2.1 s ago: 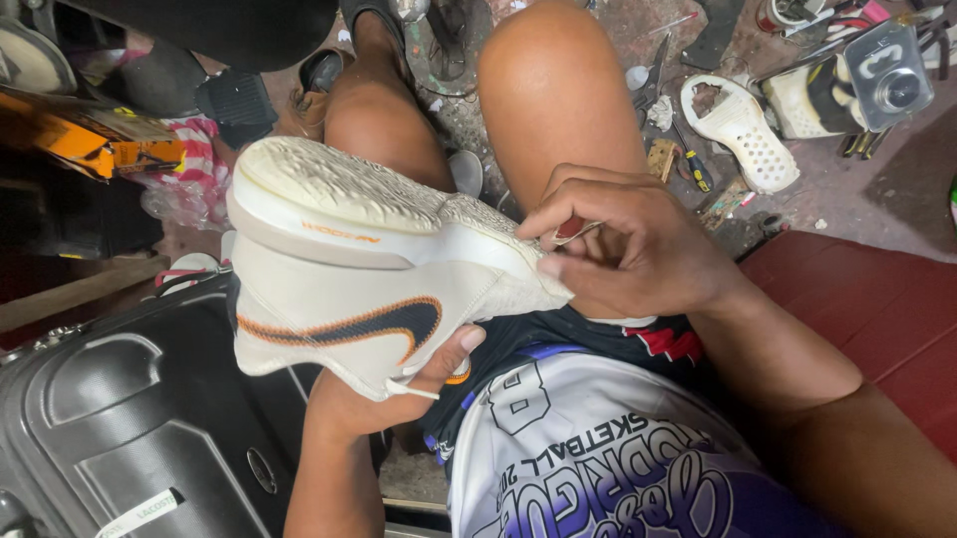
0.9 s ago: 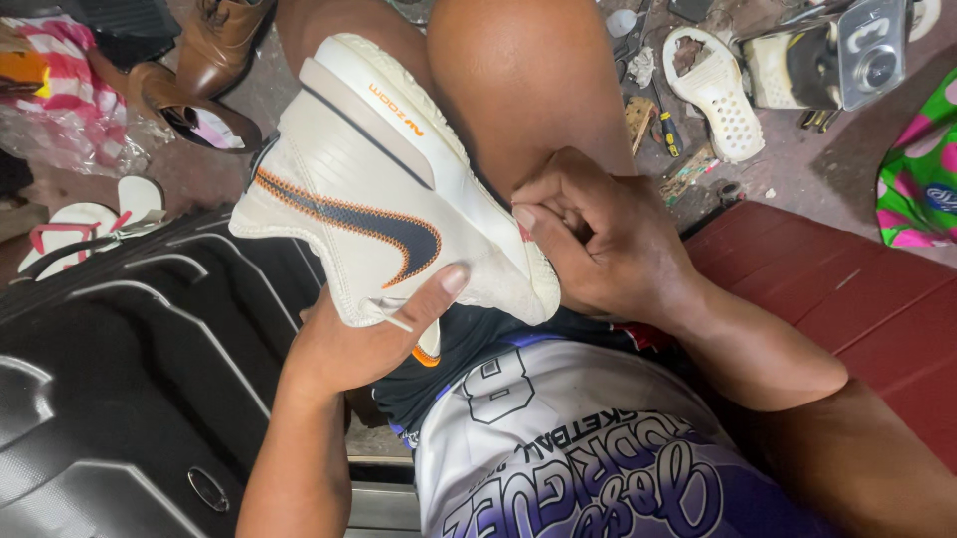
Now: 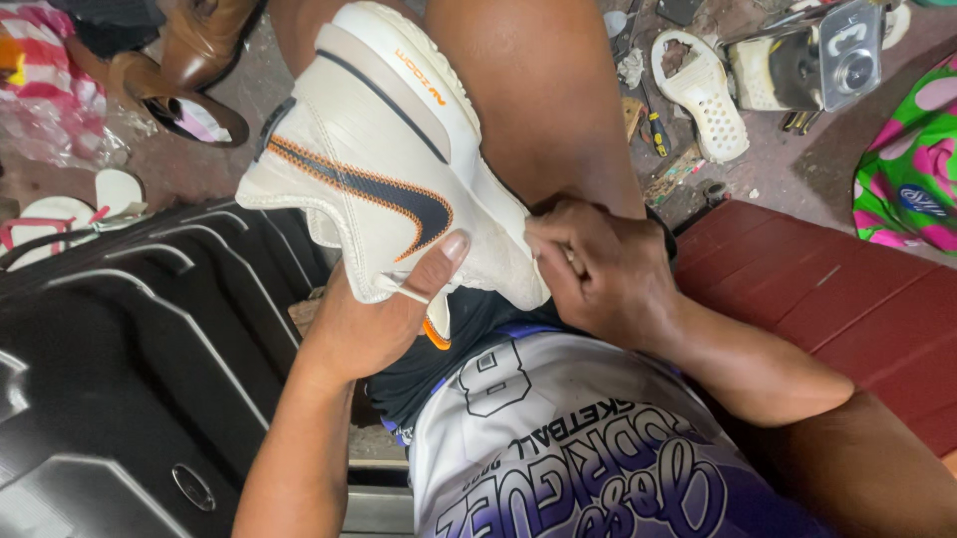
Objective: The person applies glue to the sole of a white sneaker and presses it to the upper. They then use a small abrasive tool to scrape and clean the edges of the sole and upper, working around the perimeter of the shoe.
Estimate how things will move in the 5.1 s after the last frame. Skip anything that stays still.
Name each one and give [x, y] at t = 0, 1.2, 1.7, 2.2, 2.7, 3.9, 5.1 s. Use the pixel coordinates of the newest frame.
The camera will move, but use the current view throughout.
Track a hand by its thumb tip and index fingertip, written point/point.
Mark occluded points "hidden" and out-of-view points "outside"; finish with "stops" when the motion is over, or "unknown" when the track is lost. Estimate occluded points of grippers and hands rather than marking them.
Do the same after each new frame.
white Nike sneaker: [396, 172] [394, 187] [393, 177] [390, 179] [375, 214] [356, 236] [321, 211]
small reddish sandpaper piece: hidden hidden [536, 206] [536, 214] [535, 224] [529, 203] [523, 224]
left hand: [455, 245]/[456, 227] [442, 255]/[443, 230] [445, 253]/[450, 229] [444, 252]/[448, 223] [410, 284]/[404, 242] [381, 295]/[385, 260] [353, 292]/[355, 241]
right hand: [534, 233]/[542, 219] [526, 219]/[535, 204] [539, 224]/[552, 199] [527, 240]/[537, 218] [550, 235]/[541, 208] [536, 190]/[526, 181] [520, 257]/[499, 218]

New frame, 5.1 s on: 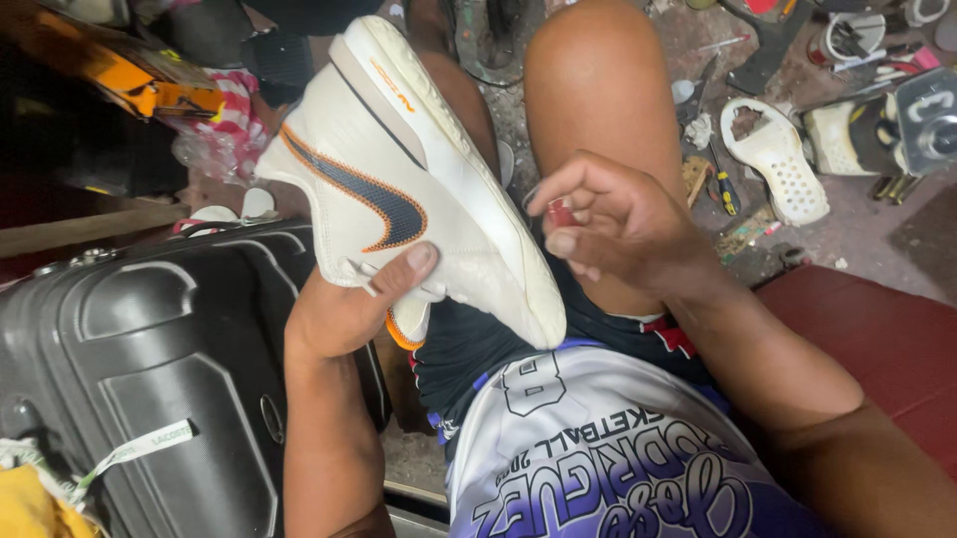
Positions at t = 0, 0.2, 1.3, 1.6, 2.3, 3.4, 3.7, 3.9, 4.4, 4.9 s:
white Nike sneaker: [411, 194] [423, 210] [469, 211] [468, 207] [480, 211] [478, 215] [480, 211] [483, 210] [484, 218] [514, 254]
small reddish sandpaper piece: [561, 217] [590, 204] [570, 232] [559, 238] hidden [548, 207] [557, 221] [558, 230] [565, 249] [556, 174]
left hand: [425, 256]/[431, 221] [426, 281]/[426, 231] [476, 265]/[475, 224] [480, 263]/[481, 229] [490, 265]/[490, 245] [484, 265]/[486, 229] [486, 259]/[493, 235] [484, 259]/[486, 225] [485, 260]/[486, 223] [487, 268]/[503, 222]
right hand: [556, 242]/[542, 212] [578, 222]/[571, 196] [579, 234]/[571, 224] [569, 236]/[565, 233] [562, 233]/[564, 223] [550, 216]/[557, 198] [557, 227]/[564, 209] [562, 233]/[565, 221] [567, 250]/[569, 239] [562, 184]/[559, 168]

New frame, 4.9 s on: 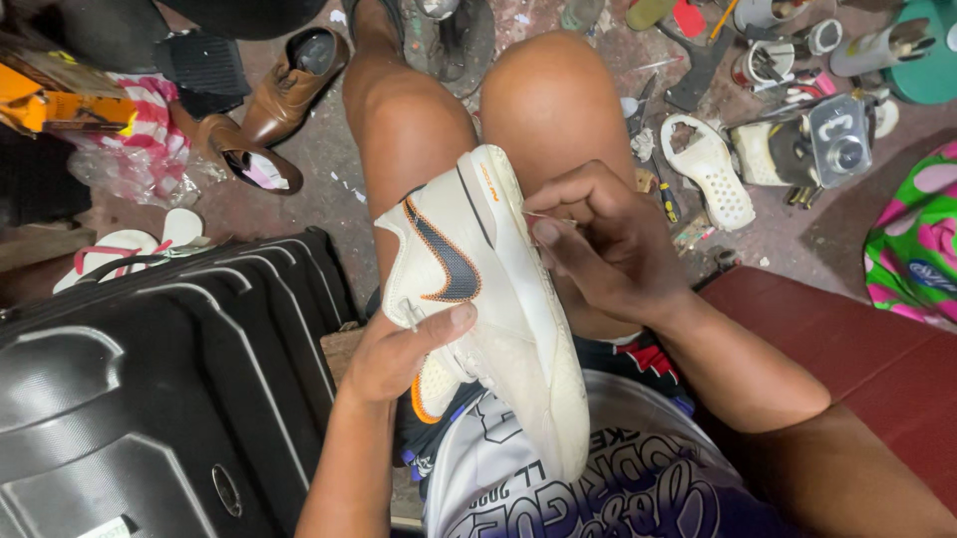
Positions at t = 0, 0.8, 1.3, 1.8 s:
white Nike sneaker: [490, 299] [483, 293] [480, 289] [482, 258]
small reddish sandpaper piece: [535, 220] [521, 190] [512, 170] [558, 205]
left hand: [464, 319]/[476, 262] [475, 319]/[480, 267] [408, 246]/[442, 224] [439, 242]/[469, 204]
right hand: [543, 231]/[539, 213] [523, 232]/[525, 215] [530, 176]/[522, 160] [553, 215]/[551, 195]

